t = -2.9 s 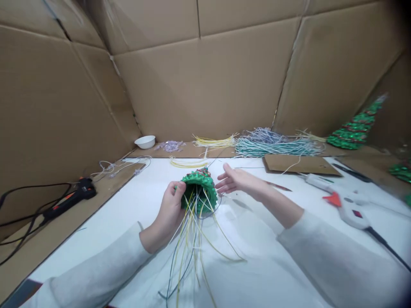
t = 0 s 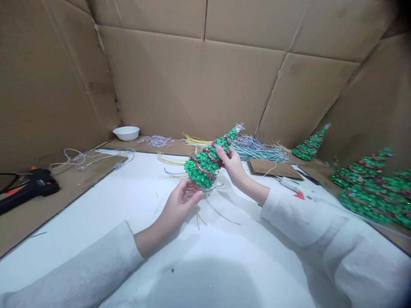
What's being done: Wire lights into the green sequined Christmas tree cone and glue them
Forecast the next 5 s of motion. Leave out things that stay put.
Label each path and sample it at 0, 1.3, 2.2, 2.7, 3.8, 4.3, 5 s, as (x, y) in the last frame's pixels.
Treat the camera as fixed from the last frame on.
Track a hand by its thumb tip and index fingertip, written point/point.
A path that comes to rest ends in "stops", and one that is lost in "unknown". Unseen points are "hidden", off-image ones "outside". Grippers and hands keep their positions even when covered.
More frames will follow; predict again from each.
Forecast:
green sequined Christmas tree cone: (209, 160) (210, 158) (211, 158) (208, 159) (188, 159) (180, 146) (191, 147)
left hand: (204, 190)/(202, 185) (201, 195)/(202, 183) (193, 181)/(198, 177) (192, 177)/(197, 168) (159, 158)/(171, 158) (151, 166)/(170, 156) (158, 158)/(169, 153)
right hand: (217, 146)/(216, 147) (218, 135)/(215, 145) (222, 136)/(218, 145) (221, 143)/(220, 146) (202, 129)/(203, 146) (174, 112)/(197, 121) (205, 127)/(209, 137)

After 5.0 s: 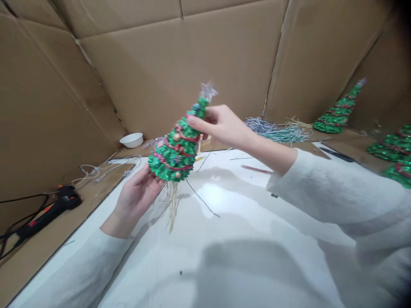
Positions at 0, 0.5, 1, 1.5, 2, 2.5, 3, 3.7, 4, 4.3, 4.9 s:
green sequined Christmas tree cone: (180, 145) (185, 166) (195, 184) (192, 181) (195, 183) (198, 182) (206, 182) stops
light with yellow and white wires: hidden hidden hidden hidden (174, 124) outside (229, 130) (220, 177) (221, 174) (226, 181) (226, 184)
left hand: (151, 163)/(160, 156) (173, 179)/(179, 170) (187, 195)/(186, 197) (189, 197)/(190, 194) (192, 197)/(193, 197) (191, 196)/(193, 186) (200, 191)/(196, 190) (202, 192)/(199, 184) (206, 196)/(207, 192) (208, 197)/(209, 190) (209, 196)/(213, 188)
right hand: (185, 121)/(195, 131) (220, 156)/(220, 163) unknown

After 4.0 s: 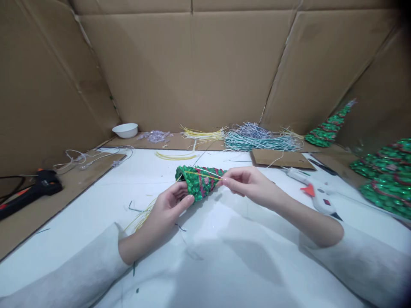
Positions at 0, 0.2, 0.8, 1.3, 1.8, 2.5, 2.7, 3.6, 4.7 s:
green sequined Christmas tree cone: (198, 181) (198, 182) (199, 181) (207, 190) (207, 190) (210, 191) (211, 192) (214, 188) (220, 179)
light with yellow and white wires: (213, 175) (217, 182) (216, 185) (225, 185) (218, 187) (226, 189) (232, 192) (226, 188) (225, 184)
left hand: (196, 195)/(197, 191) (197, 196)/(199, 189) (198, 195)/(203, 188) (206, 200)/(210, 192) (206, 198)/(213, 189) (210, 200)/(217, 190) (212, 204)/(217, 198) (216, 198)/(216, 201) (227, 190)/(226, 186)
right hand: (221, 182)/(217, 188) (227, 184)/(210, 182) (223, 188)/(209, 186) (226, 187)/(224, 192) (224, 187)/(220, 190) (221, 190)/(222, 193) (222, 193)/(225, 197) (236, 186)/(236, 184) (239, 180)/(240, 183)

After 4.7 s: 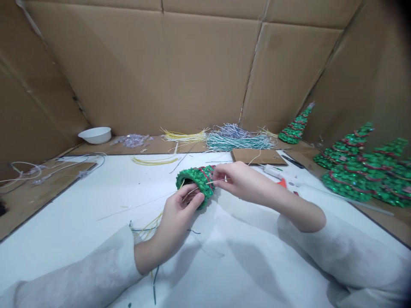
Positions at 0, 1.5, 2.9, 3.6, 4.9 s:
light with yellow and white wires: (204, 187) (196, 191) (170, 244) (166, 241) (157, 232)
left hand: (206, 193)/(205, 189) (201, 189)/(200, 197) (199, 186)/(200, 192) (197, 182)/(201, 185) (200, 185)/(202, 183)
right hand: (217, 182)/(218, 185) (214, 183)/(214, 186) (209, 183)/(208, 188) (207, 181)/(207, 184) (202, 184)/(202, 188)

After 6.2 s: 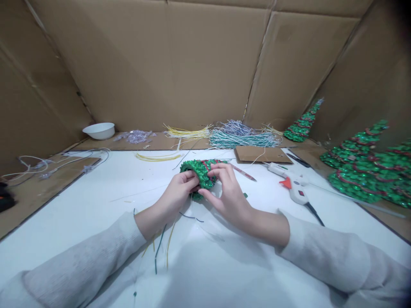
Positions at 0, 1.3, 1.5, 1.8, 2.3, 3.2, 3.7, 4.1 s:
light with yellow and white wires: (171, 235) (198, 229) (198, 230) (197, 230) (199, 230) (199, 230) (199, 232) (203, 231)
left hand: (208, 177)/(210, 176) (210, 179)/(210, 180) (210, 179)/(210, 182) (211, 179)/(211, 185) (208, 184)/(210, 181) (208, 182)/(207, 182) (209, 180)/(211, 187) (212, 185)/(213, 181)
right hand: (201, 189)/(208, 178) (207, 185)/(212, 176) (206, 186)/(212, 177) (207, 185)/(212, 177) (213, 170)/(217, 174) (214, 173)/(211, 177) (206, 189)/(215, 178) (211, 183)/(216, 175)

